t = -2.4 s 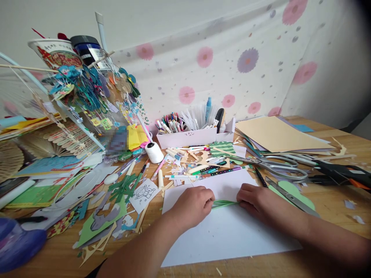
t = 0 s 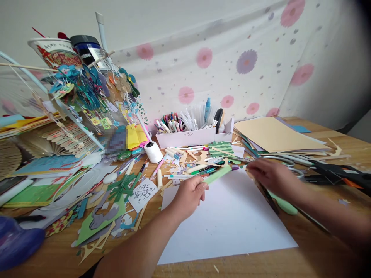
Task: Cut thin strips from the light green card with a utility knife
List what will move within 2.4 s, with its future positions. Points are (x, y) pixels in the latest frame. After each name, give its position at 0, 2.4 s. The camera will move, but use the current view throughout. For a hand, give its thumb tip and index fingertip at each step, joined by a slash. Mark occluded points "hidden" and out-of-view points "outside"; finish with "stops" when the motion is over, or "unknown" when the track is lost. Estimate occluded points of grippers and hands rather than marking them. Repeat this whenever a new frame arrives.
thin light green card strips: (217, 175) (213, 168)
rounded light green card scrap: (284, 203) (287, 194)
right hand: (250, 168)/(249, 170) (296, 192)/(271, 179)

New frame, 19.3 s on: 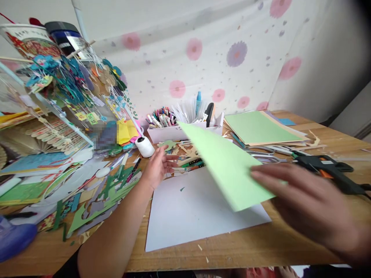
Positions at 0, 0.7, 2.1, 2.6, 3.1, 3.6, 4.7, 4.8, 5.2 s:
light green card sheet: (229, 166) (207, 172) (203, 173) (203, 172) (203, 173) (200, 167) stops
left hand: (165, 149)/(169, 147) (207, 219)/(200, 211) (206, 219)/(201, 216) (206, 218)/(201, 215) (212, 214)/(207, 214) (210, 206)/(220, 205) (204, 203)/(223, 206) (203, 203)/(224, 206) (209, 203)/(223, 210)
right hand: (255, 197)/(236, 184) (214, 210)/(217, 211) (229, 209)/(235, 217) (231, 209)/(236, 217) (230, 209)/(234, 215) (233, 197)/(238, 205) (241, 195)/(246, 196) (247, 193)/(252, 194) (243, 207)/(236, 205)

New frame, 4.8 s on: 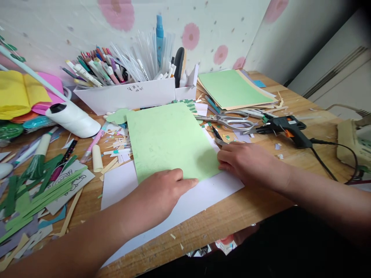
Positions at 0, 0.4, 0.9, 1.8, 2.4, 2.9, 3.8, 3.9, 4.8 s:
left hand: (175, 186)/(198, 183) (181, 187)/(198, 188) (181, 185)/(199, 185) (186, 184)/(195, 190) (178, 189)/(192, 189) (174, 189)/(188, 189) (168, 199)/(179, 195) (166, 197)/(178, 196) (153, 201)/(161, 201)
right hand: (222, 164)/(227, 165) (222, 185)/(213, 182) (218, 185)/(209, 182) (216, 191)/(198, 187) (212, 190)/(202, 189) (226, 183)/(219, 185) (199, 198)/(189, 193) (198, 205)/(185, 194) (195, 207)/(178, 196)

